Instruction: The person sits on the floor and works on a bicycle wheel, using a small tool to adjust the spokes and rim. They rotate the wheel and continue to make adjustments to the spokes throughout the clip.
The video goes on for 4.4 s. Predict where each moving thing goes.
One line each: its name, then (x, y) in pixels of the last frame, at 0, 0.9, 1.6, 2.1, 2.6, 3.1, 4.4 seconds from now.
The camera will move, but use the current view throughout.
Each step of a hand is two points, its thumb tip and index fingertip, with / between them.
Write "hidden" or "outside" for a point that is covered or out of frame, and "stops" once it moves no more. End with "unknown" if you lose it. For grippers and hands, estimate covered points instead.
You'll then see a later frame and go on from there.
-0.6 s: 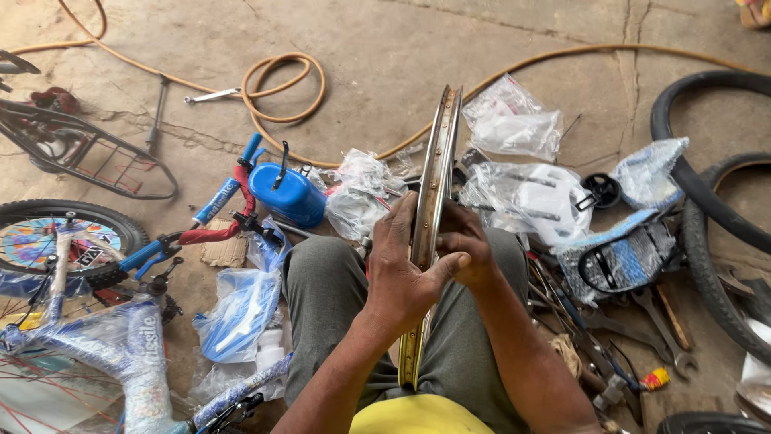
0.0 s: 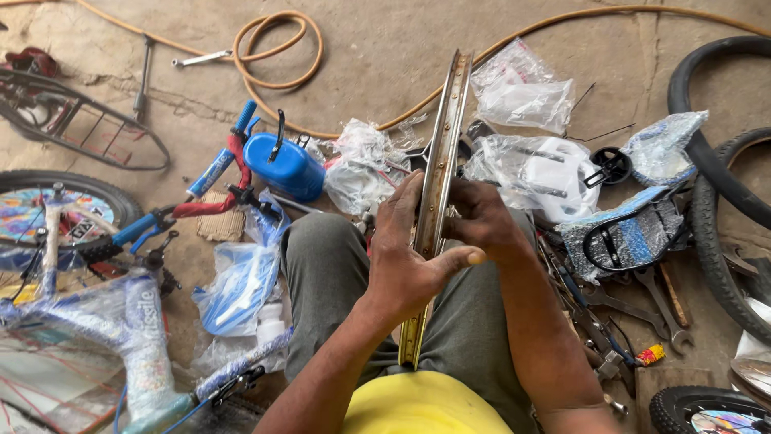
chrome spoked bicycle wheel: (435, 209) (435, 208) (435, 206) (430, 215) (426, 218) (424, 221) (427, 206)
left hand: (475, 256)/(415, 178) (469, 249)/(421, 178) (468, 236)/(416, 170) (456, 229)/(425, 167) (446, 218)/(422, 196) (448, 213)/(424, 196) (385, 202)/(401, 184)
right hand: (435, 225)/(425, 191) (446, 222)/(439, 212) (428, 212)/(421, 191) (431, 211)/(429, 190) (427, 238)/(420, 228) (421, 251)/(417, 228) (408, 250)/(398, 241)

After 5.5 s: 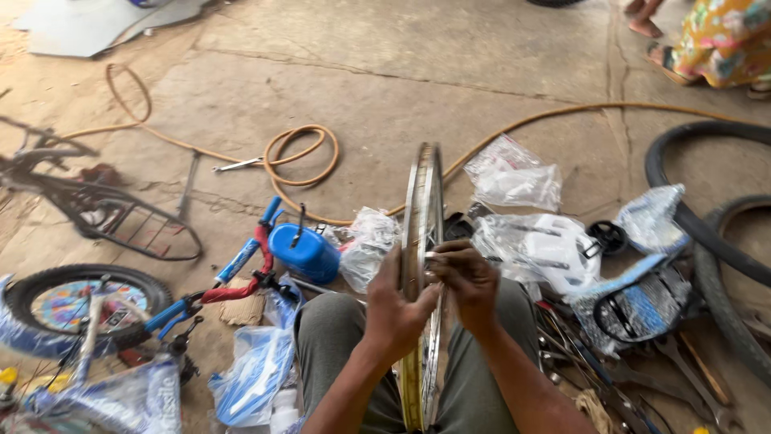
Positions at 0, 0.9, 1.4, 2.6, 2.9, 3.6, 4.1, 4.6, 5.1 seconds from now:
chrome spoked bicycle wheel: (422, 289) (429, 281) (416, 285) (423, 284) (424, 284) (425, 284) (425, 288) (426, 281) (436, 276)
small metal spoke wrench: (430, 257) (442, 275) (418, 282) (422, 284) (423, 283) (426, 281) hidden hidden hidden
left hand: (435, 288)/(407, 245) (434, 321)/(411, 274) (391, 280)/(390, 258) (396, 282)/(392, 257) (400, 284)/(396, 257) (400, 288)/(400, 260) (436, 298)/(403, 259) (439, 296)/(405, 254) (458, 312)/(422, 260)
right hand: (441, 267)/(443, 259) (430, 279)/(432, 268) (419, 292)/(414, 279) (416, 301)/(411, 278) (393, 293)/(395, 280) (427, 292)/(419, 283) (428, 295)/(413, 268) (425, 293)/(420, 270) (447, 300)/(436, 282)

